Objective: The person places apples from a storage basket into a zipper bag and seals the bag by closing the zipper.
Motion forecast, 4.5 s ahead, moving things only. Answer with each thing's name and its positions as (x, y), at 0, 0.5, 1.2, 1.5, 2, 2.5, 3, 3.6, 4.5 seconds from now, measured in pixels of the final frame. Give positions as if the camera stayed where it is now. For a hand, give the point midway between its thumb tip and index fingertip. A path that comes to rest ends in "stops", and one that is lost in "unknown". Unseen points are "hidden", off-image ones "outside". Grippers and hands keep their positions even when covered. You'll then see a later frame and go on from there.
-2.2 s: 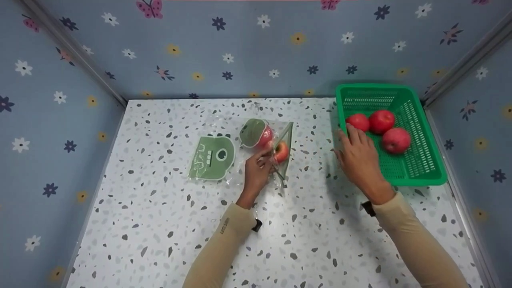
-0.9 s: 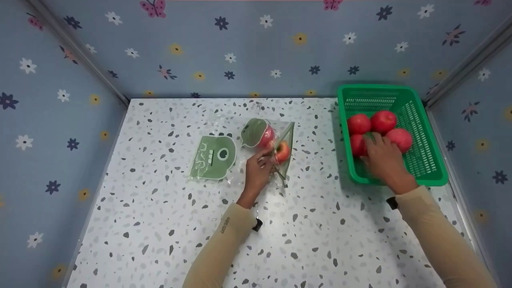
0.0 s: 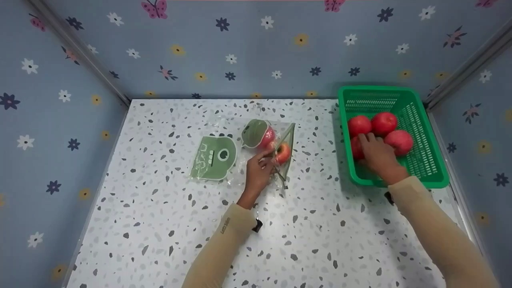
red apple: (358, 147) (361, 153) (362, 157) (363, 154) (362, 148) (359, 143) (344, 144) (322, 153) (309, 159)
right hand: (353, 147) (353, 150) (351, 153) (356, 150) (355, 144) (350, 140) (335, 142) (314, 151) (301, 156)

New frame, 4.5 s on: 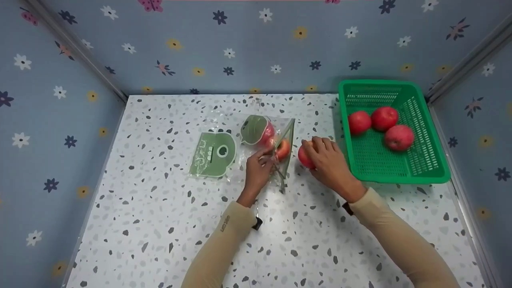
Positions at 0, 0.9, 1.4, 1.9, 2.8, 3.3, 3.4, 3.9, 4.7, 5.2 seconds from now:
red apple: (309, 155) (298, 156) (291, 156) (285, 156) (282, 156) (280, 156) stops
right hand: (301, 151) (292, 152) (284, 152) (277, 151) (273, 151) (272, 150) (271, 149) (271, 149) (289, 150) (312, 142)

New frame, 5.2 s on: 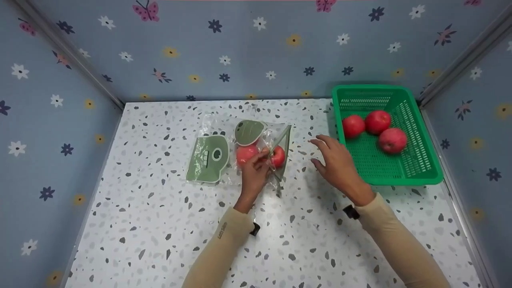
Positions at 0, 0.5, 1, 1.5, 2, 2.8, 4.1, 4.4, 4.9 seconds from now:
large pinkish-red apple: (392, 141) (392, 141) (392, 141) (391, 141) (390, 141) (391, 141) (382, 149) (379, 152) (378, 155)
right hand: (307, 146) (326, 141) (350, 138) (371, 137) (381, 136) (389, 132) (378, 142) (375, 143) (369, 149)

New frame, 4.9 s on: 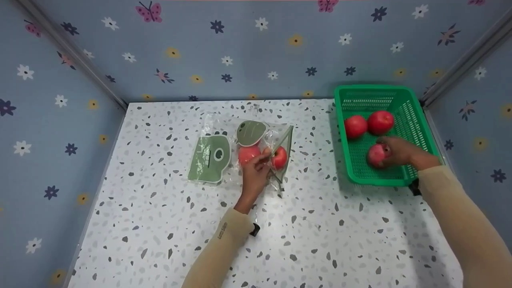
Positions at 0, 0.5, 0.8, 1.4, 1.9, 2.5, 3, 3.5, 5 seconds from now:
large pinkish-red apple: (380, 156) (379, 148) (376, 142) (355, 138) (338, 143) (317, 152) (303, 159) (297, 162) (281, 161)
right hand: (371, 149) (371, 144) (368, 138) (349, 136) (331, 142) (310, 150) (296, 156) (290, 158) (270, 156)

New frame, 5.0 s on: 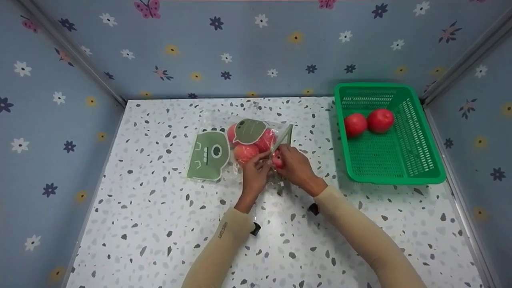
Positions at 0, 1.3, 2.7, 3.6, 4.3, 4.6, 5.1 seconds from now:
right hand: (269, 154) (280, 154) (350, 122) (354, 115) (345, 119) (347, 120) (348, 127)

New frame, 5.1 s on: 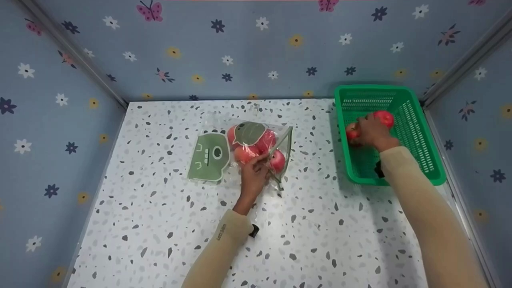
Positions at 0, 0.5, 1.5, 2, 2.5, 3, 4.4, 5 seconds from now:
red apple with yellow top: (354, 134) (356, 136) (358, 129) (337, 136) (312, 150) (300, 159) (279, 162) (277, 161)
right hand: (348, 129) (349, 134) (351, 127) (331, 133) (307, 147) (294, 156) (270, 157) (266, 156)

